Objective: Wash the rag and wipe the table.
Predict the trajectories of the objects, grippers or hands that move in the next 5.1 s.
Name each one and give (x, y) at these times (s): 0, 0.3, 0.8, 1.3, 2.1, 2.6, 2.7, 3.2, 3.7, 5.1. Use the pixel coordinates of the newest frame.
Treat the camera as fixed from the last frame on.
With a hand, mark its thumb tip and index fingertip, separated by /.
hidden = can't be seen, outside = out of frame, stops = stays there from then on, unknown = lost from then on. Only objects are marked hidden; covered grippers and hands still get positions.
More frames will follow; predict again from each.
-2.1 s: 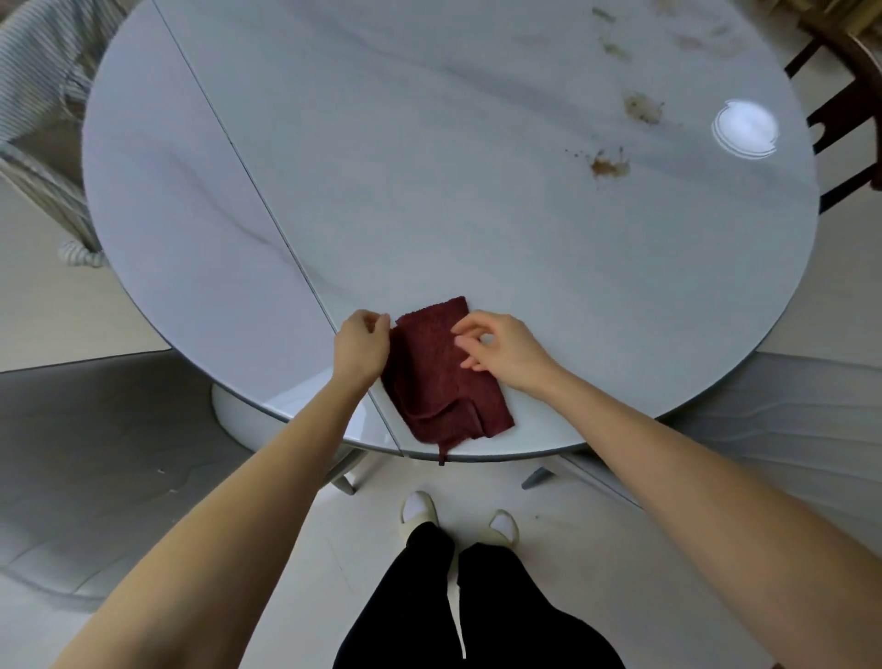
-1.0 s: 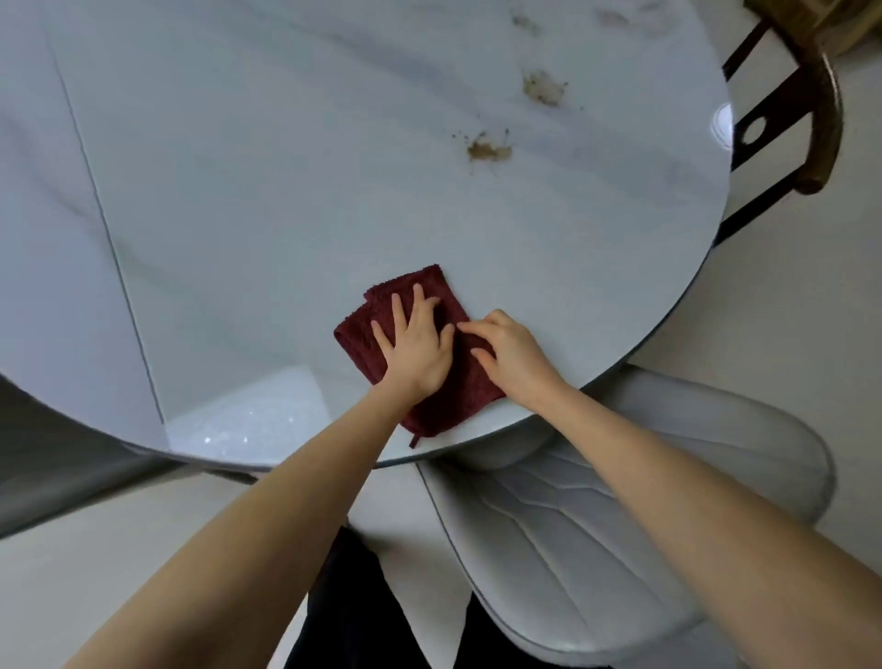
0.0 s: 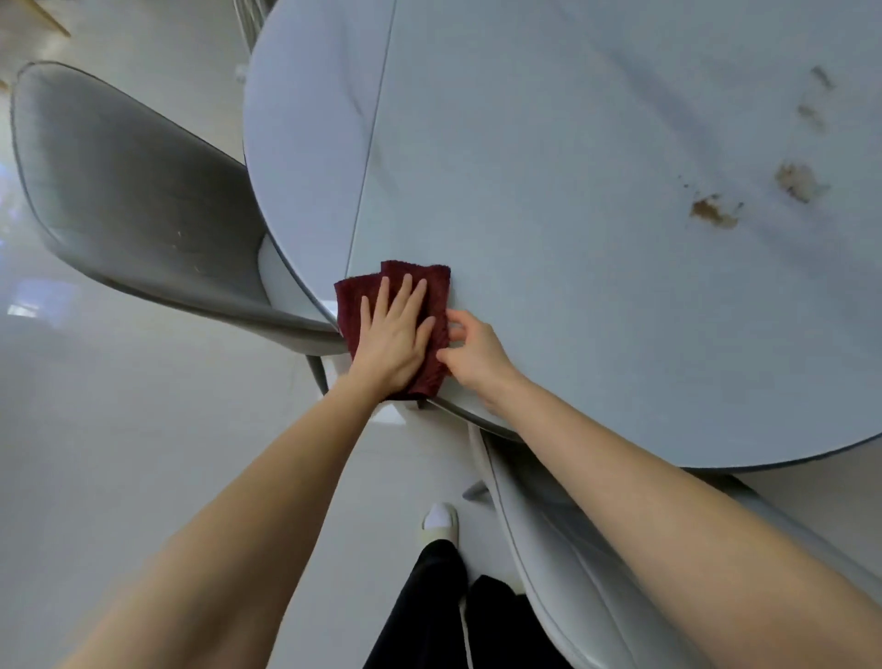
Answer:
dark red rag: (394, 328) (411, 337) (612, 379) (677, 370) (637, 189) (689, 202) (691, 201) (757, 329) (766, 355) (698, 224)
left hand: (429, 314)/(418, 280) (451, 332)/(436, 291) (668, 371)/(629, 331) (716, 343)/(664, 322) (665, 177)/(656, 148) (730, 203)/(735, 180) (742, 203)/(742, 176) (799, 315)/(787, 285) (775, 316)/(734, 314) (738, 214)/(722, 189)
right hand: (445, 355)/(439, 315) (470, 357)/(462, 327) (689, 395)/(668, 366) (782, 337)/(759, 318) (754, 278)/(761, 238) (766, 276)/(766, 240) (764, 276)/(764, 241) (858, 289)/(830, 288) (845, 290)/(802, 275) (814, 256)/(785, 227)

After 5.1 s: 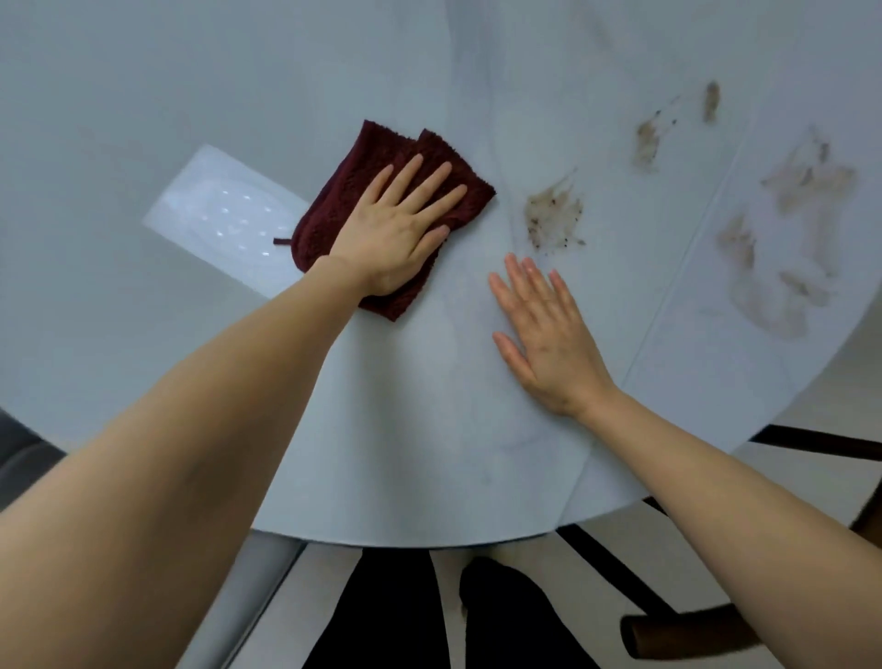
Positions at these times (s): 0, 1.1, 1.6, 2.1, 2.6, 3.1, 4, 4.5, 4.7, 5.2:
dark red rag: (389, 217) (491, 374) (510, 171) (580, 197) (578, 414) (611, 509) (661, 424) (586, 435) (569, 417) (543, 436)
left hand: (443, 226)/(457, 184) (602, 373)/(487, 311) (552, 141)/(537, 116) (608, 186)/(628, 192) (611, 378)/(582, 402) (609, 506)/(658, 540) (639, 455)/(616, 425) (491, 430)/(463, 383) (463, 418)/(430, 361) (439, 410)/(440, 357)
right hand: (496, 327)/(495, 273) (623, 301)/(639, 258) (618, 268)/(626, 235) (642, 268)/(649, 226) (616, 371)/(596, 346) (682, 433)/(642, 429) (686, 389)/(687, 369) (579, 472)/(566, 410) (541, 464)/(501, 407) (491, 429)/(512, 366)

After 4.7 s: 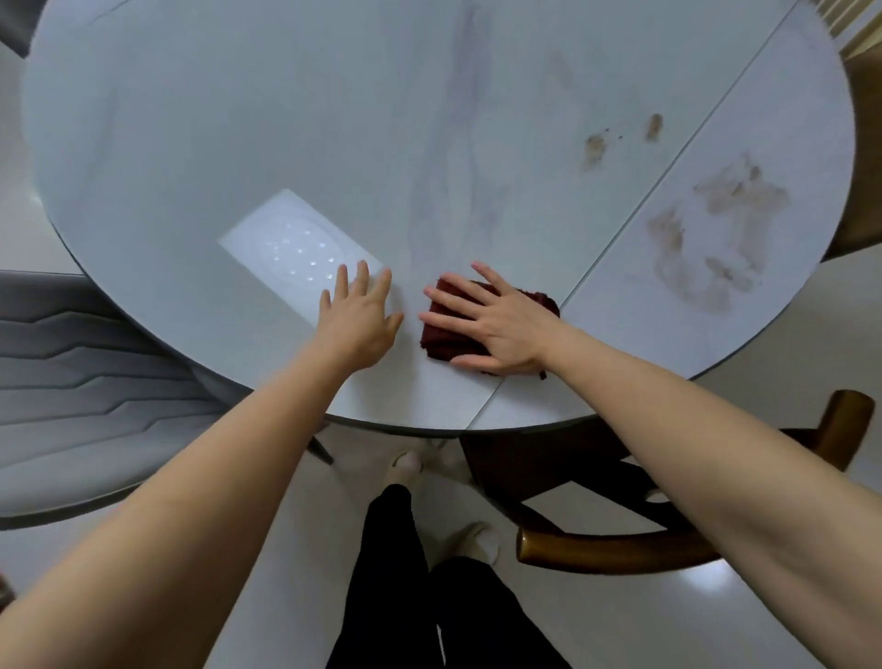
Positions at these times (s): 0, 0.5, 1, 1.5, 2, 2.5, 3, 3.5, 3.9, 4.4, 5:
dark red rag: (482, 323) (462, 340) (479, 309) (472, 341) (535, 325) (547, 320) (462, 351) (508, 331) (512, 296) (515, 131) (494, 118)
left hand: (396, 305)/(380, 262) (381, 303)/(393, 271) (354, 301)/(382, 273) (351, 295)/(386, 272) (440, 268)/(440, 258) (542, 267)/(539, 279) (394, 303)/(378, 273) (444, 280)/(430, 236) (451, 239)/(437, 196) (458, 172)/(435, 132) (429, 168)/(409, 126)
right hand: (452, 354)/(431, 310) (419, 325)/(447, 283) (479, 277)/(495, 254) (441, 333)/(456, 296) (543, 296)/(524, 287) (537, 331)/(531, 294) (431, 383)/(410, 335) (483, 363)/(461, 330) (497, 323)/(469, 296) (491, 126)/(504, 86) (470, 112)/(483, 82)

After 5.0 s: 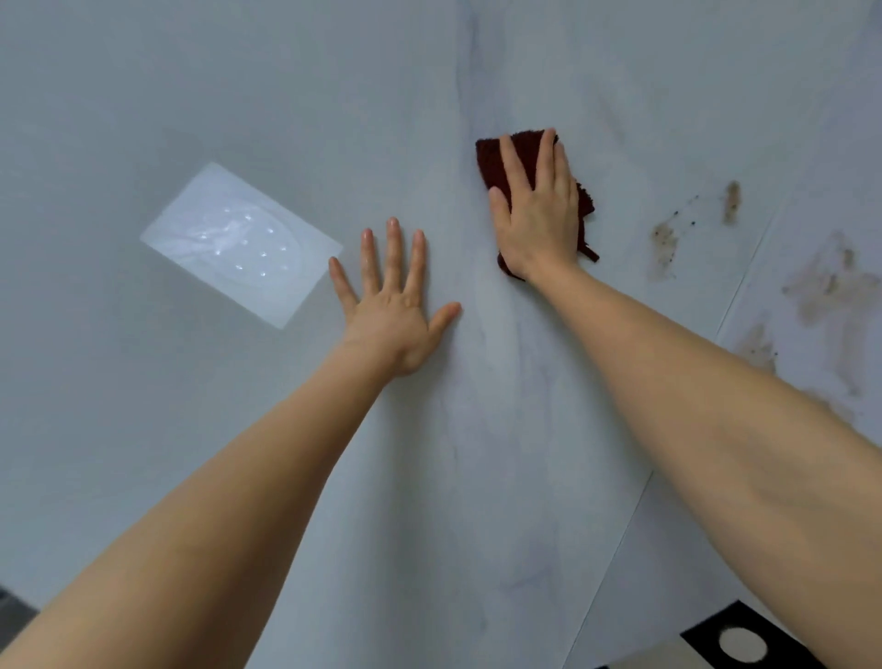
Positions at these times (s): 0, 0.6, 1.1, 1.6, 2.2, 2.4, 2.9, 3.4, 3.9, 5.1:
dark red rag: (532, 197) (536, 439) (719, 496) (710, 490) (697, 429) (716, 492) outside (843, 268) (846, 264) (828, 430)
left hand: (455, 296)/(417, 229) (460, 358)/(430, 301) (641, 499)/(595, 440) (645, 515)/(605, 448) (614, 514)/(597, 445) (644, 466)/(606, 435) (785, 312)/(760, 258) (783, 285)/(759, 244) (778, 281)/(766, 233) (715, 375)/(696, 328)
right hand: (498, 191)/(513, 141) (518, 470)/(495, 415) (700, 514)/(677, 454) (709, 502)/(683, 458) (696, 445)/(668, 400) (727, 492)/(691, 454) outside (858, 279)/(812, 239) (853, 268)/(822, 221) (810, 426)/(842, 386)

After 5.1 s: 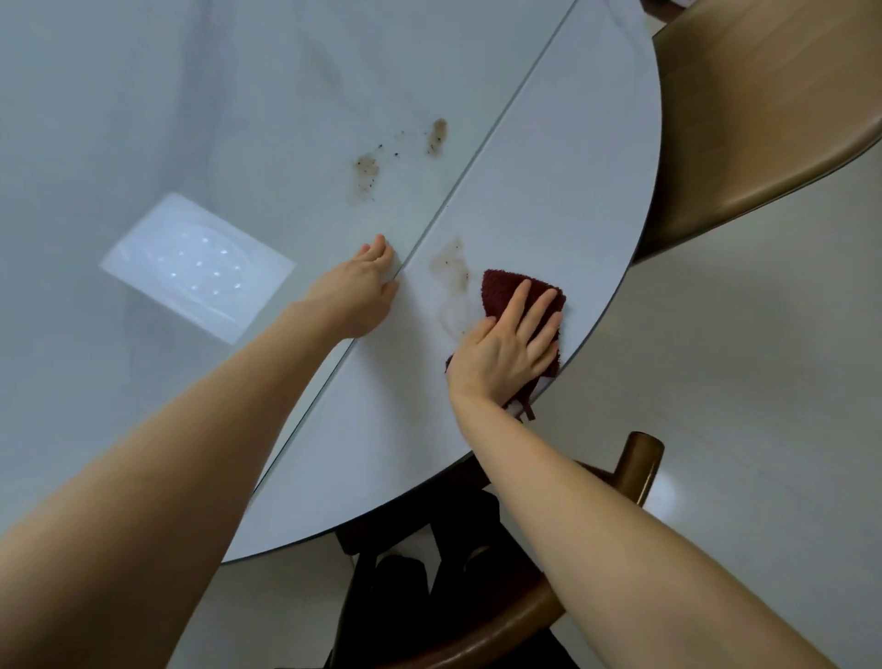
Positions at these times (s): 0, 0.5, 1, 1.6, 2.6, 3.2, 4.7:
dark red rag: (515, 328) (486, 239) (447, 311) (477, 422) (466, 280) (542, 313) (522, 238)
left hand: (391, 277)/(388, 242) (385, 276)/(390, 237) (371, 289)/(382, 240) (409, 342)/(420, 355) (390, 192)/(387, 220) (520, 194)/(539, 270) (383, 311)/(370, 258)
right hand: (494, 324)/(527, 287) (480, 228)/(464, 194) (448, 313)/(410, 294) (489, 373)/(481, 395) (521, 251)/(507, 261) (520, 290)/(515, 279) (513, 264)/(540, 221)

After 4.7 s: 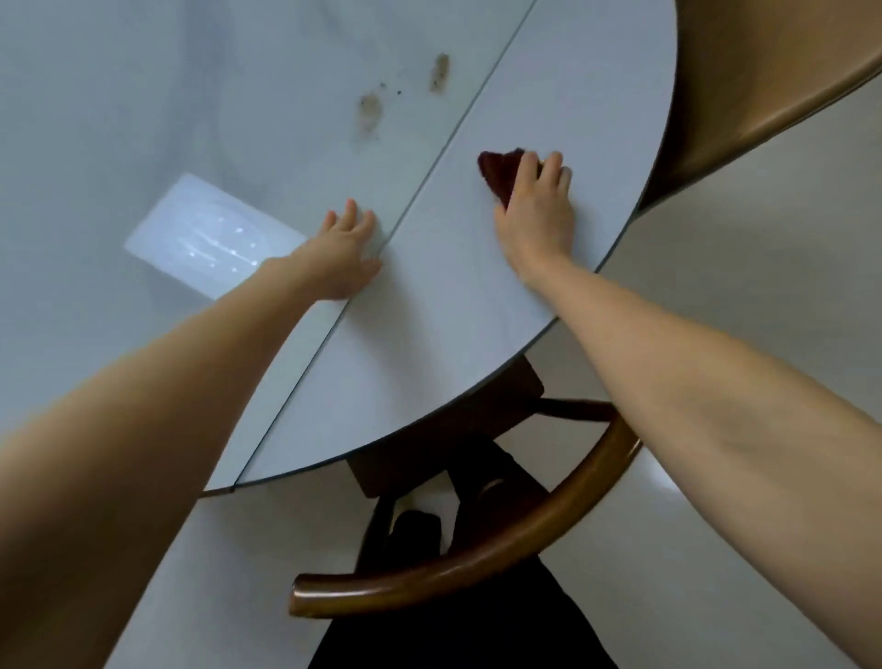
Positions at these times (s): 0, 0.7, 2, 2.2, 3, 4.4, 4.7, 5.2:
dark red rag: (513, 179) (412, 305) (372, 79) (335, 140) (315, 151) (396, 50) (408, 92) (379, 46)
left hand: (379, 260)/(364, 210) (318, 195)/(318, 218) (304, 187)/(277, 149) (290, 190)/(273, 156) (261, 196)/(248, 162) (330, 152)/(321, 113) (339, 127)/(340, 93) (331, 84)/(313, 55)
right hand: (505, 206)/(530, 161) (434, 311)/(391, 282) (379, 96)/(381, 53) (361, 152)/(330, 110) (322, 150)/(303, 122) (413, 60)/(387, 35) (428, 102)/(400, 76) (391, 64)/(380, 23)

